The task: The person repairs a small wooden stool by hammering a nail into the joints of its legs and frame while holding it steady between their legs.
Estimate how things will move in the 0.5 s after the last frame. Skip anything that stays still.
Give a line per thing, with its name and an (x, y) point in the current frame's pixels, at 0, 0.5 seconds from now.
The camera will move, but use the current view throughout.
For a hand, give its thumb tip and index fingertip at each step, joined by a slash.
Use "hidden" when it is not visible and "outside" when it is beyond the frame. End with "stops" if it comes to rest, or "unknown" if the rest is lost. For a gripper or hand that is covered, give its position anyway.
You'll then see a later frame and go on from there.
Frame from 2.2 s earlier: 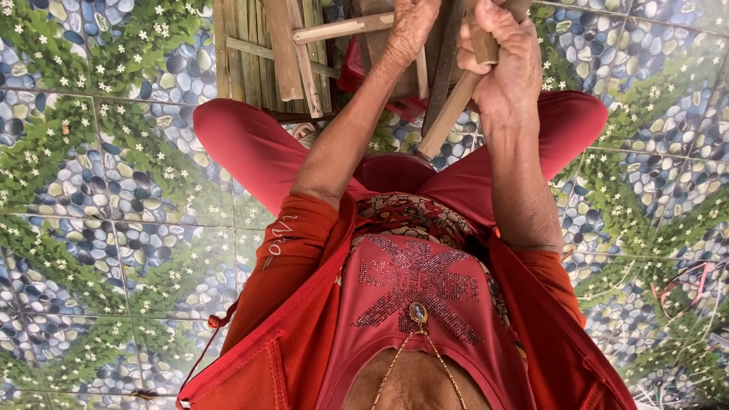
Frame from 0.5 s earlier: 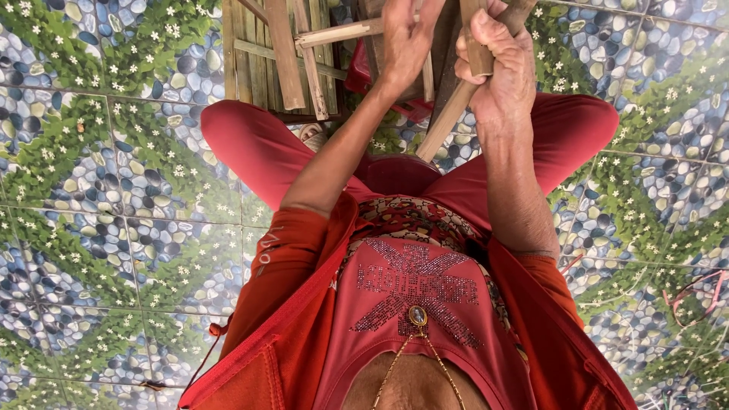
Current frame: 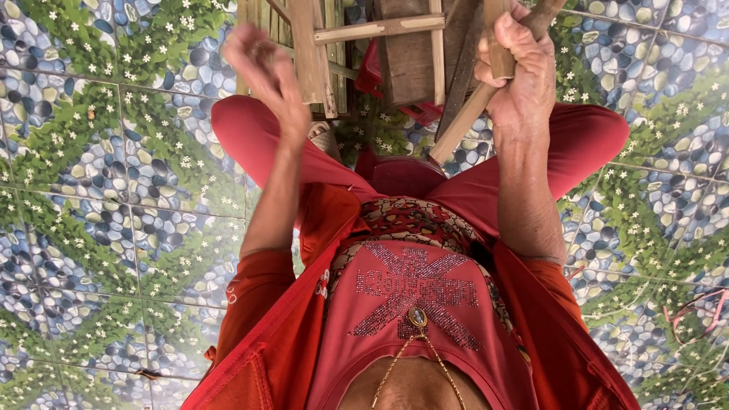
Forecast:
left hand: (292, 50)/(251, 27) (330, 4)/outside

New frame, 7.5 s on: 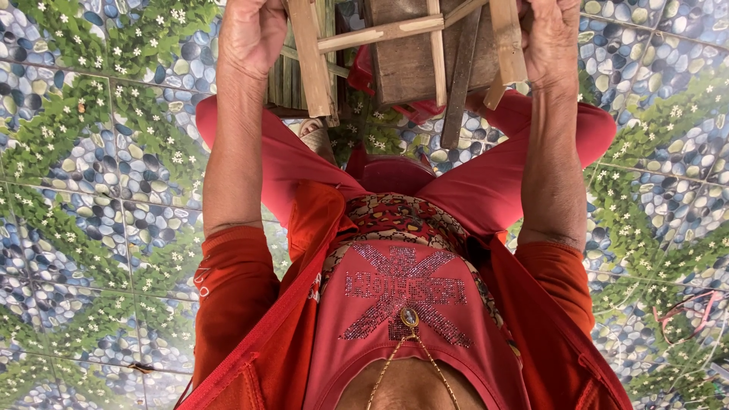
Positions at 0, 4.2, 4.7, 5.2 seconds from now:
bent bamboo frame strip: (309, 55) (331, 53) (390, 74) (465, 101)
wooden-handled hammer: (499, 87) hidden hidden (626, 5)

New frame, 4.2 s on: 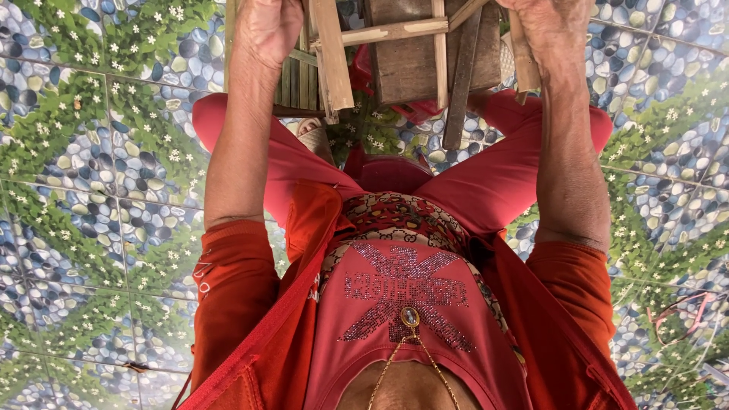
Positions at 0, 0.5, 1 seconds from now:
bent bamboo frame strip: (331, 52) (391, 74) (467, 102)

